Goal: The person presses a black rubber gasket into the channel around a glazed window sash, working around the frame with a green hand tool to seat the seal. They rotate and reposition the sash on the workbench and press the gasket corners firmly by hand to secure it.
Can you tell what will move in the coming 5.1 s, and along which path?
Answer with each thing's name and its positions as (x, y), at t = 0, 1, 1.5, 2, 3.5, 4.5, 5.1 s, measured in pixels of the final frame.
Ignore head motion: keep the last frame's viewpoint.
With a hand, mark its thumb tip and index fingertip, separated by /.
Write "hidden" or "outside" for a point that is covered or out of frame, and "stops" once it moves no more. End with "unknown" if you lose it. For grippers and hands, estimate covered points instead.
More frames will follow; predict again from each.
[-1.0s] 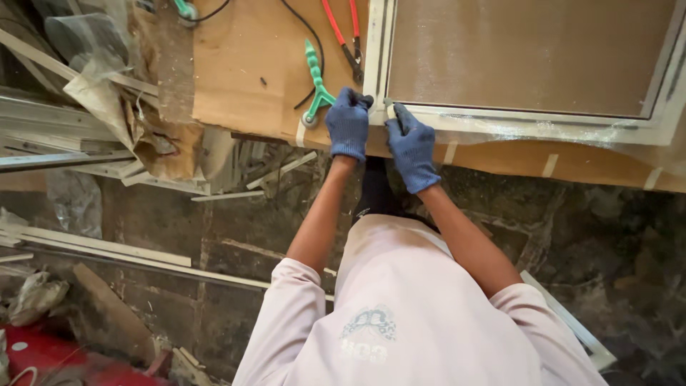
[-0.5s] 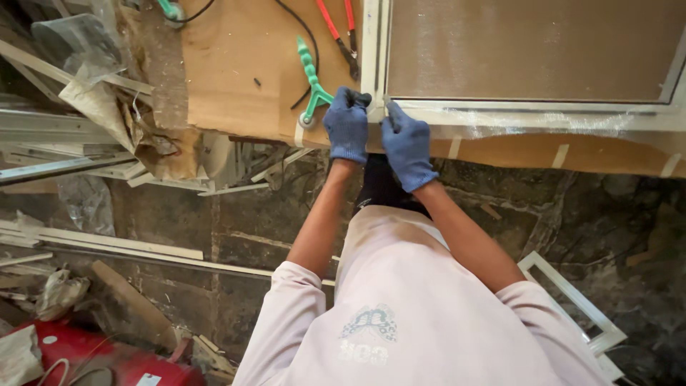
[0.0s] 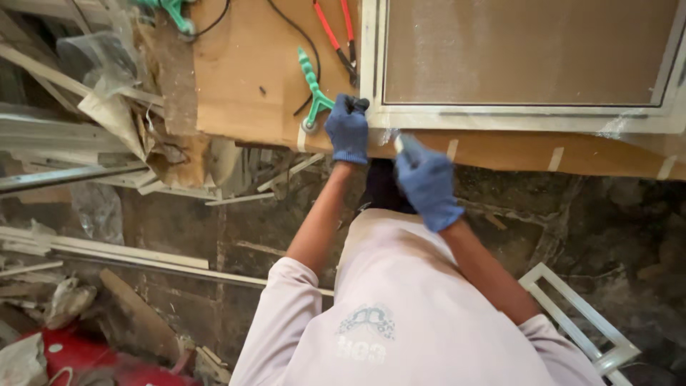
small utility knife: (401, 147) (386, 118) (392, 122) (431, 113) (391, 133) (392, 140) (679, 83)
translucent mesh offcut strip: (361, 99) (361, 104) (356, 89) (341, 84) (385, 123) (383, 130) (348, 139)
left hand: (360, 98)/(355, 105) (362, 105)/(358, 109) (355, 96)/(354, 101) (341, 103)/(340, 106) (384, 128)/(382, 122) (379, 129)/(379, 115) (288, 95)/(282, 92)
right hand: (397, 150)/(397, 135) (386, 125)/(387, 106) (388, 125)/(390, 107) (431, 124)/(433, 102) (391, 139)/(397, 124) (393, 142)/(399, 125) (669, 96)/outside

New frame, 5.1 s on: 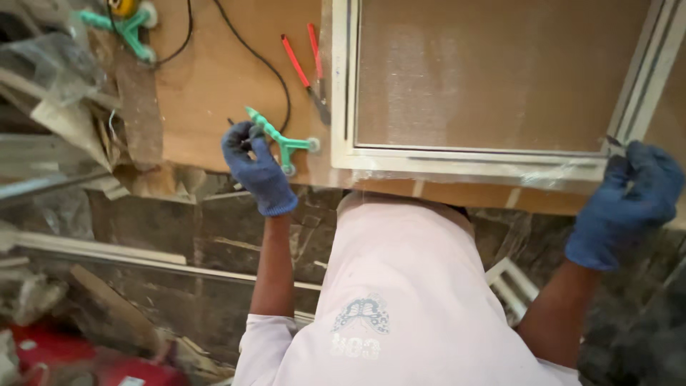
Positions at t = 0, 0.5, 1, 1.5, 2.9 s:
small utility knife: (617, 151) (637, 119) outside (368, 115) (357, 129)
translucent mesh offcut strip: (319, 161) (319, 161) (317, 143) (320, 146) (310, 141)
left hand: (256, 134)/(250, 131) (375, 172)/(383, 168) (329, 141)/(337, 144) (339, 140)/(338, 151) (337, 145)/(333, 147)
right hand: (609, 161)/(625, 147) (640, 130)/(638, 132) (684, 137)/outside (381, 121)/(364, 106) (369, 126)/(348, 123)

